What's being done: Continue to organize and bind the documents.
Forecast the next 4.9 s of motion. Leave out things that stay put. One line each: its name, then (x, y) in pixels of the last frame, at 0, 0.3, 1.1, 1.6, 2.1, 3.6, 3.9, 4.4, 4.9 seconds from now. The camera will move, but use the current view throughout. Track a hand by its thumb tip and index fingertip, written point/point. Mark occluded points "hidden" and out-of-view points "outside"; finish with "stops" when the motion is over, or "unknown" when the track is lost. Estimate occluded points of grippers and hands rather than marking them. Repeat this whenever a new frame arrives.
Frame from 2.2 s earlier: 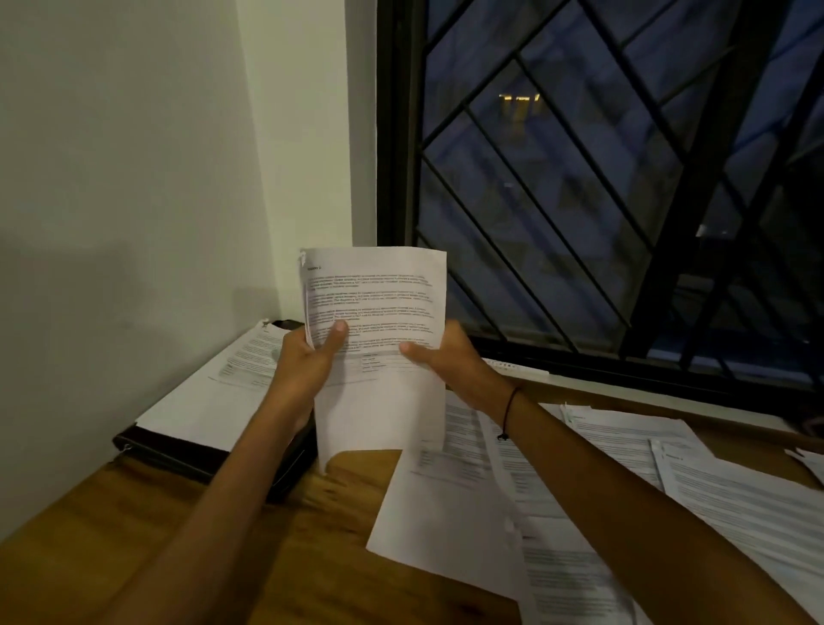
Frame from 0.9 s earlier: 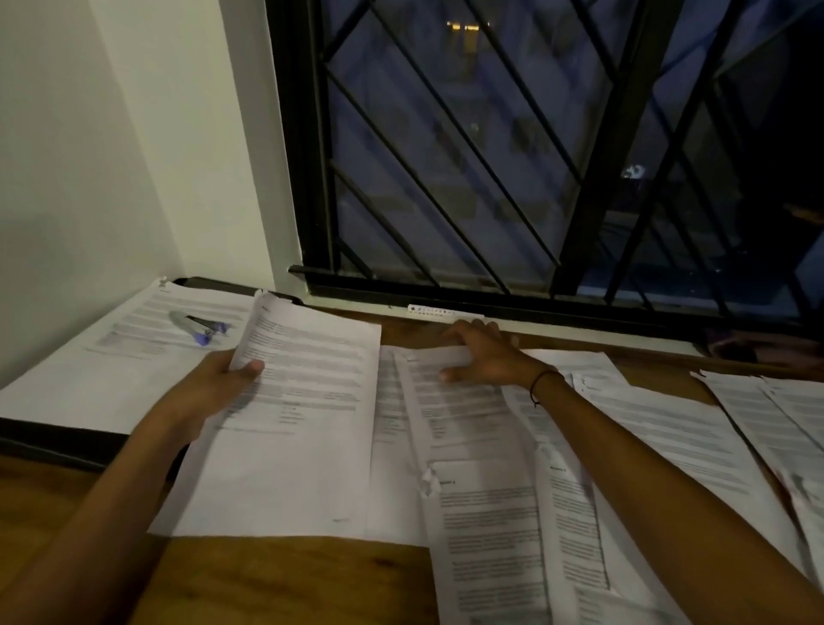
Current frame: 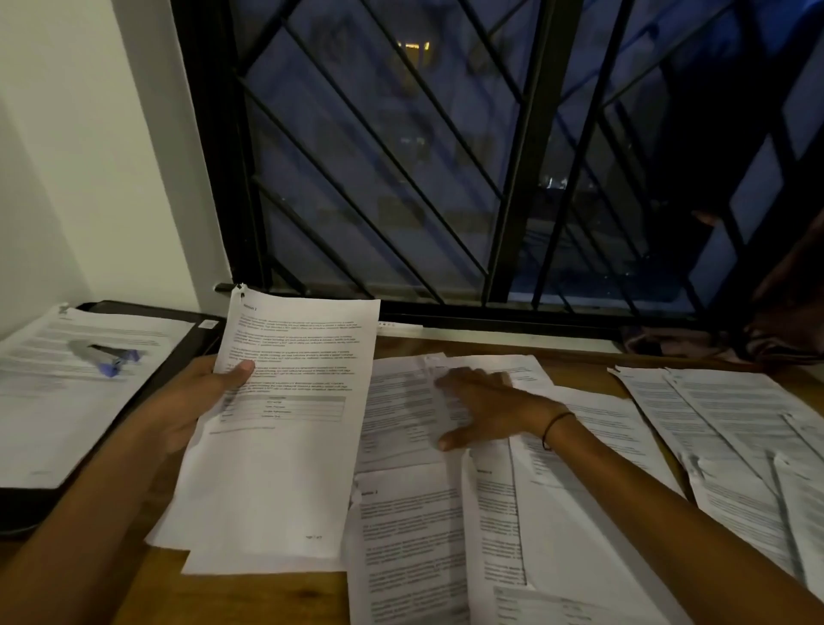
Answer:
stack of printed pages: (281, 425) (293, 415) (314, 405) (332, 404) (336, 401) (313, 362) (282, 324) (238, 311) (127, 416)
printed sheet: (502, 380) (489, 376) (476, 405) (473, 413) stops
left hand: (256, 365)/(265, 363) (273, 362)/(279, 355) (296, 352)/(302, 350) (315, 348)/(317, 345) (322, 349)/(323, 344) (263, 317)/(258, 302) (239, 291)/(227, 276) (198, 307)/(186, 294) (95, 376)/(84, 375)
right hand: (438, 441)/(436, 372) (433, 436)/(433, 375) (462, 464)/(447, 385) (506, 460)/(508, 368) (520, 449)/(515, 383) (381, 310)/(377, 303) (331, 311)/(331, 290) (273, 347)/(287, 322) (295, 377)/(296, 343)

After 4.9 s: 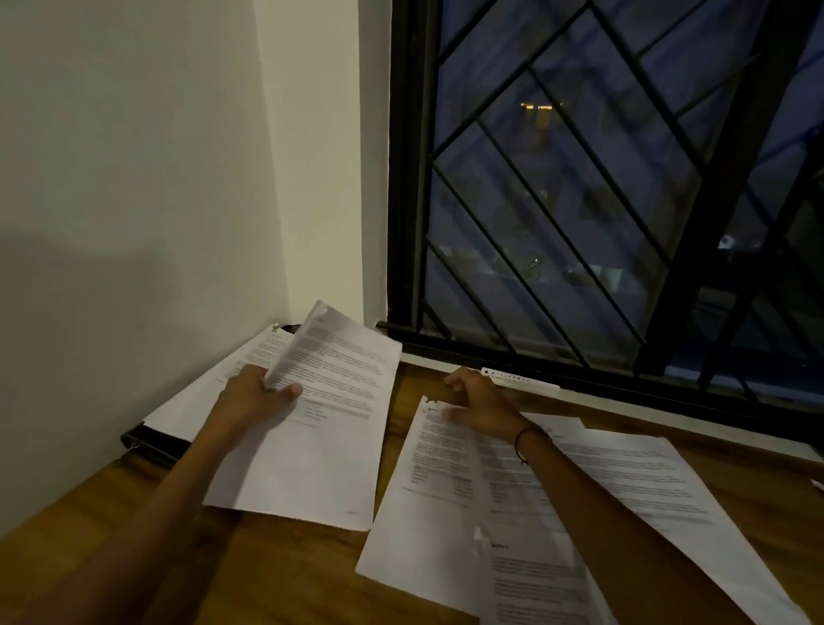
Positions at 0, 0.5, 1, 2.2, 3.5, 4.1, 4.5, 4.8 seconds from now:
stack of printed pages: (315, 423) (309, 422) (365, 433) (400, 357) (445, 361) (493, 403) (496, 398) (485, 434)
printed sheet: (425, 509) (424, 499) (431, 485) hidden hidden hidden hidden hidden
left hand: (302, 386)/(293, 384) (296, 391)/(299, 383) (352, 394)/(355, 372) (379, 348)/(372, 331) (382, 332)/(383, 328) (433, 393)/(433, 380) (433, 395)/(431, 381) (401, 384)/(409, 383)
right hand: (441, 417)/(444, 384) (445, 403)/(452, 393) (419, 329)/(413, 330) (427, 358)/(432, 332) (538, 355)/(548, 339) (548, 412)/(555, 394) (552, 407)/(562, 393) (544, 424)/(559, 412)

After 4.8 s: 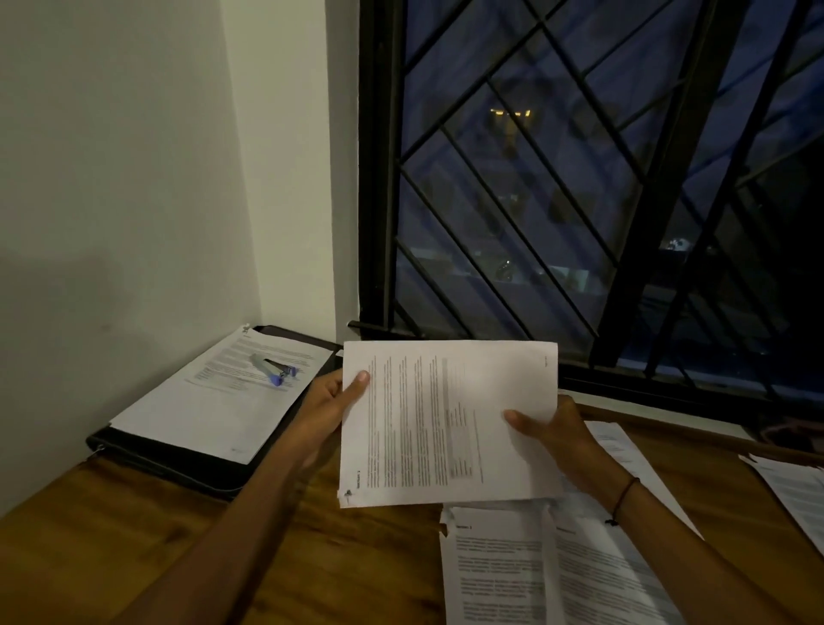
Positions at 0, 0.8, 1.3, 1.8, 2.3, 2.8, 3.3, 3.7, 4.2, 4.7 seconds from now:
stack of printed pages: (451, 423) (404, 496) (377, 517) (352, 515) (386, 504) (396, 393) (417, 392) stops
small blue and silver stapler: (273, 369) (273, 369) (273, 369) (274, 366) (341, 356) (517, 325) (524, 388) (526, 376) (524, 411) (521, 409)
left hand: (370, 378)/(378, 378) (329, 417)/(342, 438) (308, 440)/(320, 463) (309, 434)/(321, 458) (304, 427)/(323, 449) (312, 342)/(331, 366) (352, 367)/(353, 361) (341, 354)/(346, 351) (357, 387)/(355, 374) (339, 361)/(346, 359)
right hand: (504, 411)/(518, 399) (482, 395)/(487, 384) (301, 359)/(316, 355) (263, 365)/(273, 362) (331, 343)/(332, 344) (480, 341)/(505, 311) (493, 393)/(500, 391) (497, 374)/(502, 379) (500, 406)/(505, 420) (497, 405)/(501, 416)

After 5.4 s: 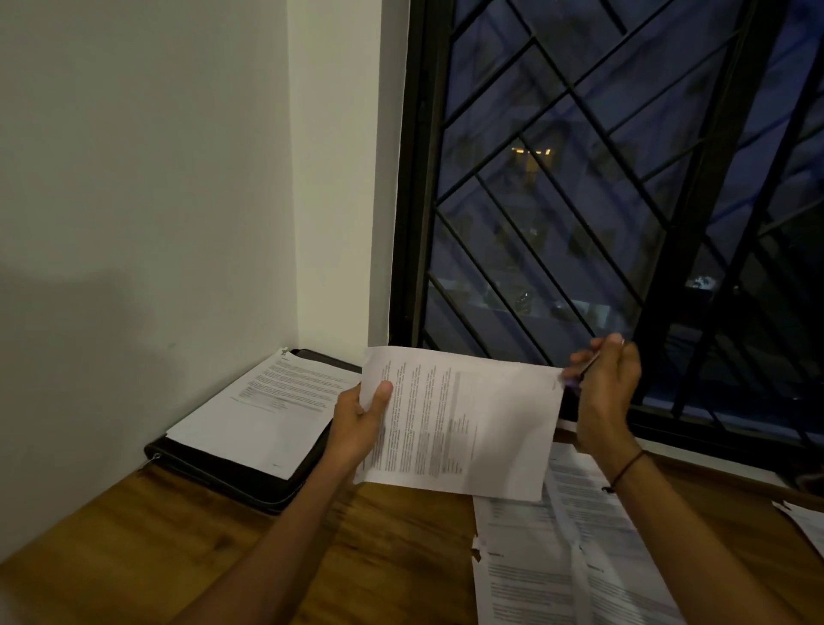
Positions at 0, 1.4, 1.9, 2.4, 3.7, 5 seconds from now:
stack of printed pages: (457, 423) (468, 450) (469, 455) (472, 458) (369, 424) (269, 413)
small blue and silver stapler: (590, 363) (415, 335) (415, 338) (421, 339) hidden hidden
left hand: (388, 382)/(393, 387) (416, 391)/(408, 420) (418, 389)/(406, 423) (418, 392)/(410, 425) (334, 342)/(315, 350) (271, 440)/(269, 417)
right hand: (614, 334)/(590, 344) (423, 303)/(409, 319) (424, 305)/(410, 320) (433, 306)/(419, 325) (408, 393)/(421, 382) (298, 384)/(317, 363)

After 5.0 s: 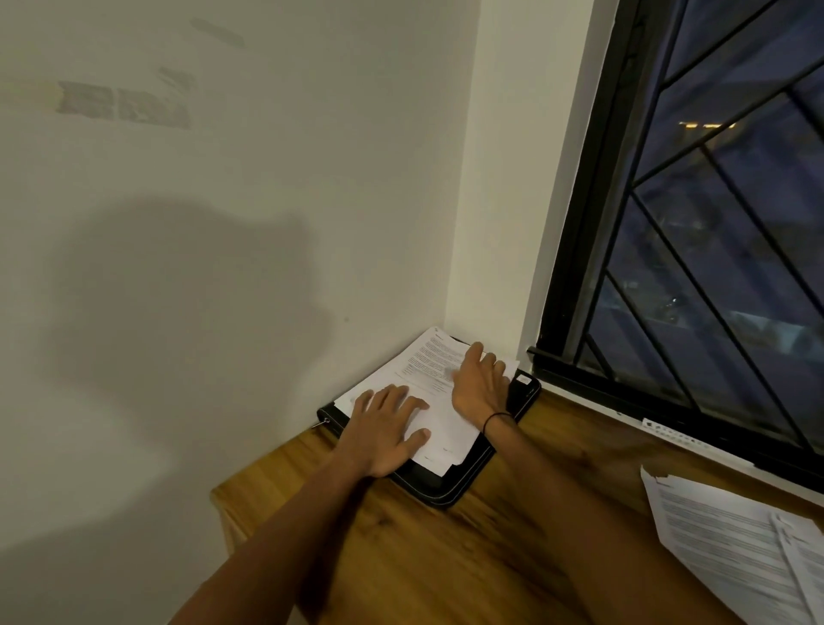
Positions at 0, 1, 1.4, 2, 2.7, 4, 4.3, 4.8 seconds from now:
left hand: (425, 427)/(422, 403) (686, 588)/(669, 531) (691, 612)/(675, 537) (696, 603)/(683, 536) outside/(714, 576) (672, 566)/(653, 504) (647, 528)/(636, 508) (637, 506)/(627, 498)
right hand: (451, 374)/(470, 355) (771, 612)/(770, 584) outside/(778, 591) outside/(781, 579) outside outside outside outside

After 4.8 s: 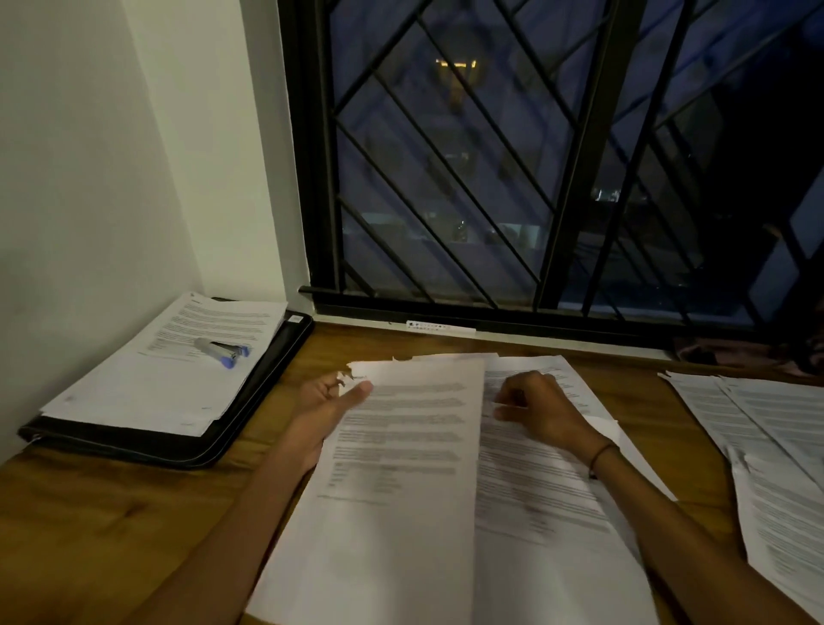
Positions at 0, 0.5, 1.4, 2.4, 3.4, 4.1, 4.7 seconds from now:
printed sheet with torn corner: (380, 496) (396, 509) hidden hidden hidden hidden hidden
printed sheet: (554, 515) (513, 501) (393, 502) (399, 481) (396, 478) (394, 447) (387, 447)
printed sheet: (451, 357) (451, 357) (451, 357) (451, 357) (438, 374) (381, 342) hidden
printed sheet: (573, 393) (573, 393) (573, 393) (569, 414) (500, 421) (500, 421) (513, 435)
left hand: (371, 389)/(369, 386) (401, 411)/(394, 407) (393, 404)/(392, 395) (389, 398)/(392, 396) (390, 397)/(394, 395) (358, 367)/(359, 364) (335, 370)/(326, 370)
right hand: (493, 413)/(495, 408) (433, 378)/(438, 367) (406, 401)/(407, 377) (494, 413)/(489, 384) (465, 381)/(457, 351) (380, 352)/(385, 353) (449, 375)/(447, 373)

